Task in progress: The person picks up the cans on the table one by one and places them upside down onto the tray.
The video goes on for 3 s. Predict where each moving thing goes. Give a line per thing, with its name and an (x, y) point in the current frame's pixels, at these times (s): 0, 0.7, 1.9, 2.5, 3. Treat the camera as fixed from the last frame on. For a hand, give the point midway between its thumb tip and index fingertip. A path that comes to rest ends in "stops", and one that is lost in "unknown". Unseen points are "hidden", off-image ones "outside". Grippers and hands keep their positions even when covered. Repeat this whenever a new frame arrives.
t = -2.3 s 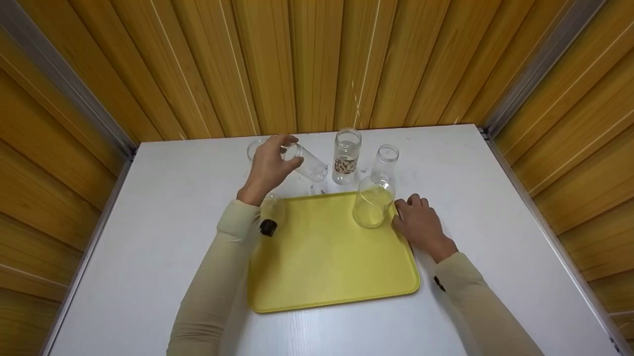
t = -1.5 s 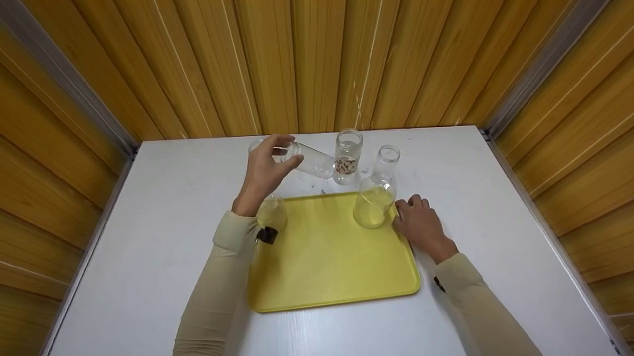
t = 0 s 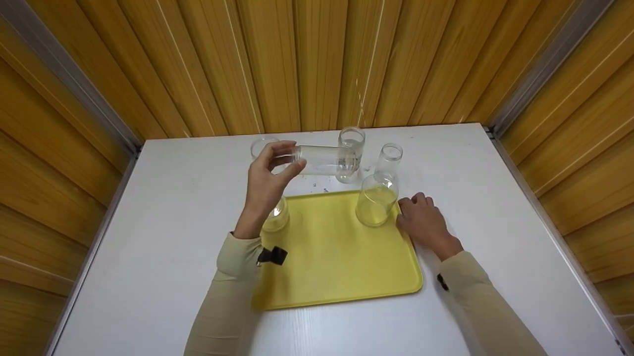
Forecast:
slim clear glass jar: (326, 160) (325, 163) (331, 169) stops
left hand: (305, 156) (303, 159) (310, 167) stops
right hand: (406, 212) (408, 204) (378, 172) (369, 173) (366, 171)

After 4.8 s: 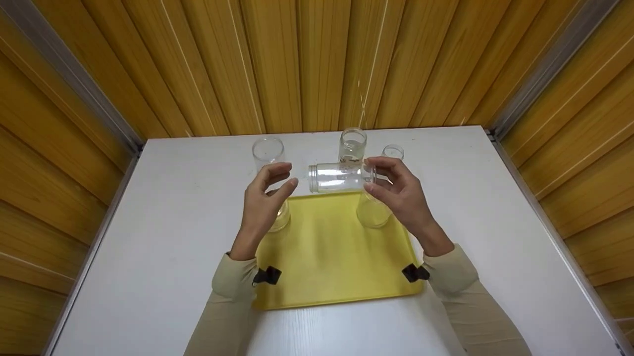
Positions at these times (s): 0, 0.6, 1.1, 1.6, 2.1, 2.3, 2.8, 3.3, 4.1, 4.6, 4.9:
slim clear glass jar: (342, 177) (348, 184) (359, 192) (367, 199) (372, 208) (373, 211) (376, 222) (381, 233) (387, 242) stops
left hand: (298, 176) (275, 180) (263, 181) (255, 187) (252, 193) (252, 193) (255, 199) (257, 203) (258, 207) (258, 210) (259, 213)
right hand: (374, 176) (378, 182) (385, 187) (387, 196) (385, 206) (385, 210) (383, 219) (383, 227) (389, 236) stops

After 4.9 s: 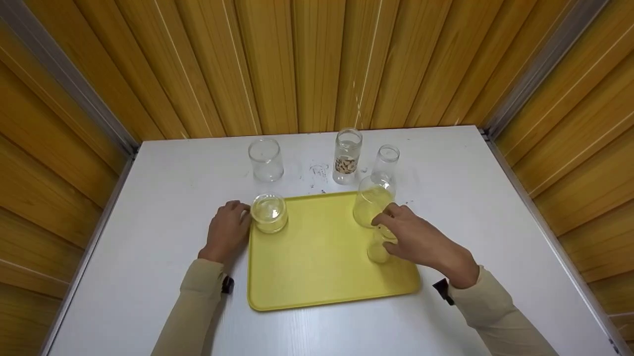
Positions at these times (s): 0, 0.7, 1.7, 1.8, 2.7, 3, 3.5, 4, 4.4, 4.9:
right hand: (386, 240) (385, 241) (385, 240) (385, 240) (384, 233) (384, 228) (383, 220) (385, 208) (386, 202) (388, 193)

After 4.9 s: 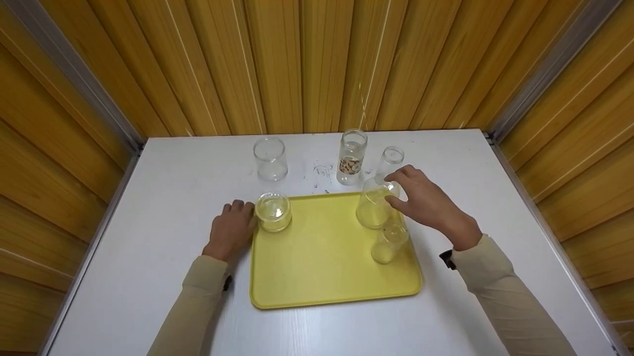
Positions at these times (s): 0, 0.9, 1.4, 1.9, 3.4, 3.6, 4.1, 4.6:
right hand: (393, 194) (394, 182) (391, 178) (391, 173) (396, 161) (396, 160) stops

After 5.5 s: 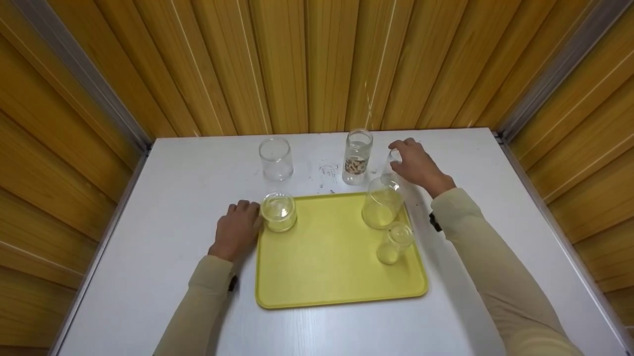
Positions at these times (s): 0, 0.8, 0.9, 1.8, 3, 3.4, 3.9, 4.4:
clear glass jar with narrow neck: (394, 167) (395, 167) (396, 167) (401, 165) (415, 158) stops
right hand: (397, 158) (399, 159) (401, 159) (410, 157) (431, 149) (436, 149) (441, 149) (442, 150)

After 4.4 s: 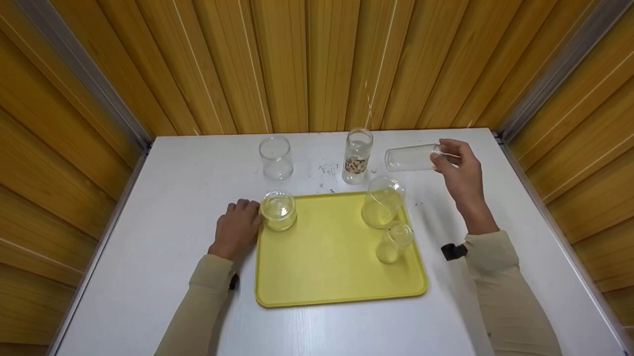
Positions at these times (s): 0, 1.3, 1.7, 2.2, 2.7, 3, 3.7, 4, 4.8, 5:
clear glass jar with narrow neck: (414, 158) (404, 164) (402, 168) (399, 171) (395, 174) (391, 175) (384, 180) (378, 182) (371, 184) (369, 184)
left hand: (266, 213) (265, 213) (265, 213) (265, 213) (258, 205) (258, 192) (286, 176) (300, 175) (324, 180) (329, 181)
right hand: (442, 149) (434, 157) (431, 160) (429, 163) (426, 167) (423, 168) (415, 172) (409, 174) (403, 177) (402, 177)

